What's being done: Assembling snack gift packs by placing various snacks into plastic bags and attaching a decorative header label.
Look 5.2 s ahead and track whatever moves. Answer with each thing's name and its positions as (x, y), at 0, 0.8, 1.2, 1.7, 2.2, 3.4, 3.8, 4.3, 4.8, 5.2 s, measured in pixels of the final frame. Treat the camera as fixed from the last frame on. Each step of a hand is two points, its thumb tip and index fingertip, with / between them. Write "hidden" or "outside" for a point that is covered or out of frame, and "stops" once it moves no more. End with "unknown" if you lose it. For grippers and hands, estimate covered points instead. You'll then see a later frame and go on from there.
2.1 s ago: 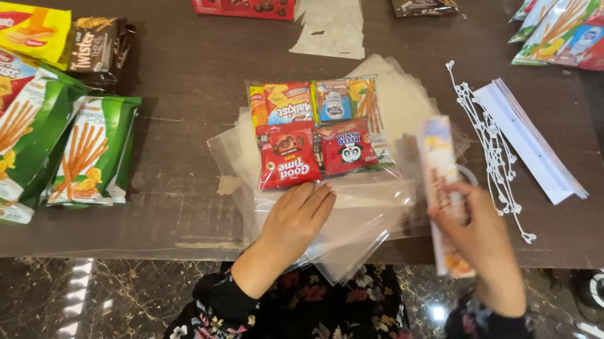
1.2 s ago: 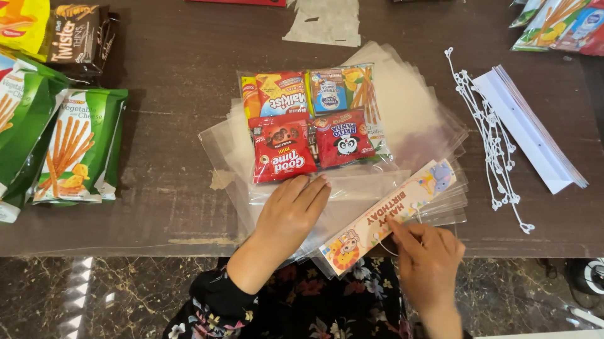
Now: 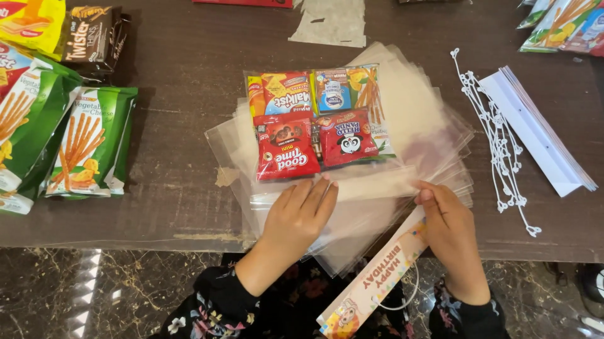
Happy Birthday header card with loop handle: (377, 275) (377, 275) (377, 275) (377, 275) (377, 275) (378, 282) (365, 234) (360, 239) (367, 226) (372, 213)
left hand: (330, 192)/(335, 187) (328, 191)/(333, 180) (328, 191)/(332, 181) (313, 200)/(317, 191) (274, 196)/(283, 195) (318, 190)/(325, 181) (314, 192)/(334, 183) (309, 193)/(333, 184) (309, 192)/(334, 184) (304, 192)/(339, 182)
right hand: (427, 189)/(413, 182) (410, 187)/(412, 180) (400, 197)/(402, 177) (403, 201)/(390, 182) (409, 198)/(392, 181) (429, 208)/(427, 176) (436, 175)/(438, 171) (422, 236)/(418, 202) (433, 219)/(427, 187) (438, 203)/(429, 170)

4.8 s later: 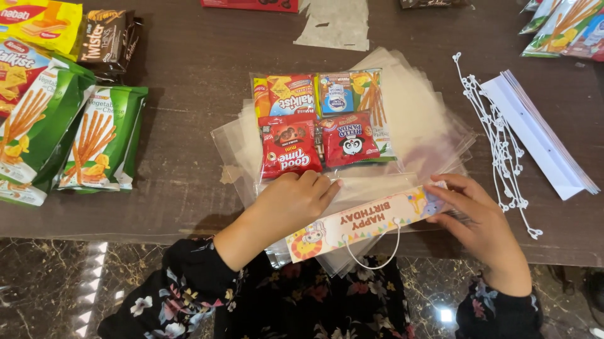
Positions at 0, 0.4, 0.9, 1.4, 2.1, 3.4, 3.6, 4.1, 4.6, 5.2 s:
Happy Birthday header card with loop handle: (368, 221) (373, 208) (369, 195) (364, 192) (357, 195) (354, 198) (358, 196) (361, 198) (353, 200) (327, 201)
left hand: (312, 191)/(337, 184) (308, 190)/(342, 181) (294, 218)/(316, 178) (334, 224)/(334, 179) (344, 184)/(347, 177) (332, 184)/(336, 180) (334, 186)/(336, 179) (333, 186)/(337, 179) (334, 184)/(338, 167) (305, 185)/(306, 177)
right hand: (435, 220)/(429, 188) (440, 204)/(431, 171) (441, 201)/(431, 171) (432, 200)/(423, 171) (402, 201)/(389, 174) (434, 168)/(418, 162) (423, 186)/(409, 171) (419, 179)/(404, 174) (404, 182)/(404, 173) (409, 182)/(402, 182)

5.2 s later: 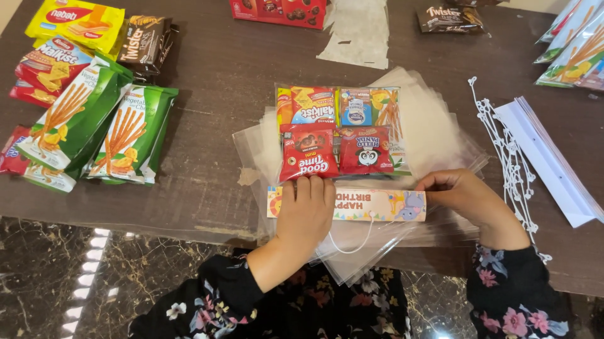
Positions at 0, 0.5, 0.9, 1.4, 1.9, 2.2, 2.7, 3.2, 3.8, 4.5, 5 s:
left hand: (319, 192)/(321, 184) (328, 189)/(326, 191) (321, 196)/(320, 187) (285, 205)/(281, 182) (293, 222)/(274, 198) (295, 215)/(285, 201) (286, 203)/(289, 209) (279, 207)/(286, 206) (289, 203)/(286, 198) (354, 191)/(352, 186) (351, 191)/(345, 189)
right hand: (419, 197)/(412, 196) (419, 191)/(415, 189) (416, 196)/(414, 194) (418, 191)/(415, 187) (421, 190)/(417, 188) (423, 185)/(420, 185) (421, 183)/(424, 181) (376, 229)/(369, 195) (382, 193)/(377, 187) (386, 194)/(385, 195) (404, 194)/(401, 177)

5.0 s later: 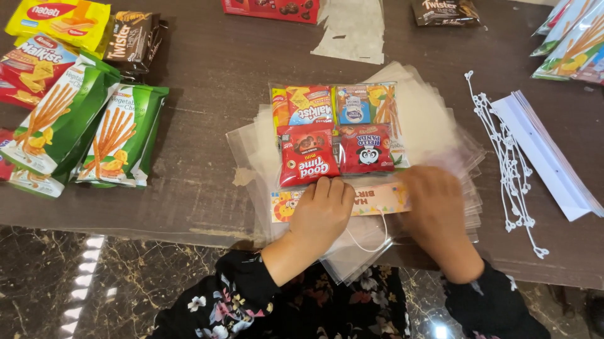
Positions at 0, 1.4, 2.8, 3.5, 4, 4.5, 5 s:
Happy Birthday header card with loop handle: (348, 202) (356, 200) (357, 185) (355, 197) (352, 204) (354, 207) (385, 211)
clear plastic bag filled with snacks: (341, 144) (341, 144) (340, 142) (341, 141) (340, 144) (341, 147) (354, 156)
left hand: (347, 191)/(341, 189) (346, 191)/(344, 188) (327, 183)/(331, 188) (329, 195)/(328, 199) (303, 202)/(302, 203) (296, 202)/(304, 204) (302, 145)/(307, 121)
right hand: (401, 193)/(397, 176) (400, 206)/(401, 199) (386, 182)/(382, 178) (387, 192)/(386, 195) (417, 224)/(417, 197) (329, 208)/(300, 203) (354, 221)/(350, 213)

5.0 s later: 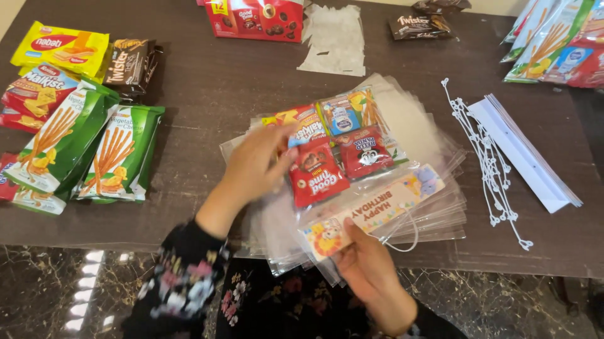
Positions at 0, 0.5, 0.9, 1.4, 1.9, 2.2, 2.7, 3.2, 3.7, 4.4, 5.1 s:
Happy Birthday header card with loop handle: (376, 211) (445, 171) (401, 107) (351, 92) (361, 98) (362, 97) (365, 95) (364, 91) (365, 91) (371, 90) (406, 52)
clear plastic bag filled with snacks: (342, 160) (372, 164) (364, 160) (367, 166) (368, 163) stops
stack of empty clear plastic bags: (346, 183) (342, 187) (344, 192) (349, 198) stops
left hand: (293, 152)/(296, 130) (324, 179)/(318, 157) (370, 217)/(340, 219) (352, 141)/(345, 130) (323, 112)/(323, 80) (322, 111)/(316, 82) (321, 109)/(316, 90) (320, 106)/(317, 92) (325, 111)/(320, 93) (312, 97)/(323, 88) (308, 90)/(299, 69)
right hand: (346, 223)/(343, 215) (437, 194)/(430, 204) (422, 126)/(424, 117) (382, 90)/(374, 79) (402, 96)/(392, 78) (417, 118)/(412, 82) (411, 112)/(412, 84) (411, 104)/(411, 92) (414, 95)/(428, 71) (428, 82)/(427, 76) (451, 84)/(448, 68)

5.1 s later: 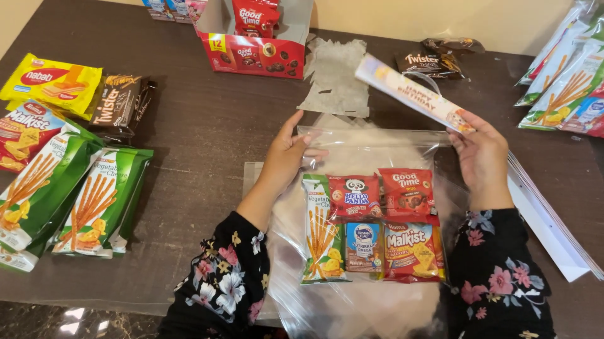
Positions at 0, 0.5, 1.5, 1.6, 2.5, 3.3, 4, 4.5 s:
Happy Birthday header card with loop handle: (415, 95) (409, 106) (409, 106) (409, 106) (409, 106) (409, 106) (401, 107) (381, 109)
left hand: (309, 136)/(301, 112) (309, 135)/(306, 113) (317, 148)/(313, 122) (317, 148)/(313, 122) (298, 165)/(323, 158) (320, 168)/(325, 158) (318, 161)/(323, 162) (321, 160)/(305, 142)
right hand: (463, 132)/(461, 114) (420, 146)/(422, 120) (417, 150)/(424, 124) (418, 159)/(424, 121) (421, 163)/(421, 160) (420, 163)/(415, 162) (452, 126)/(462, 113) (445, 124)/(445, 119)

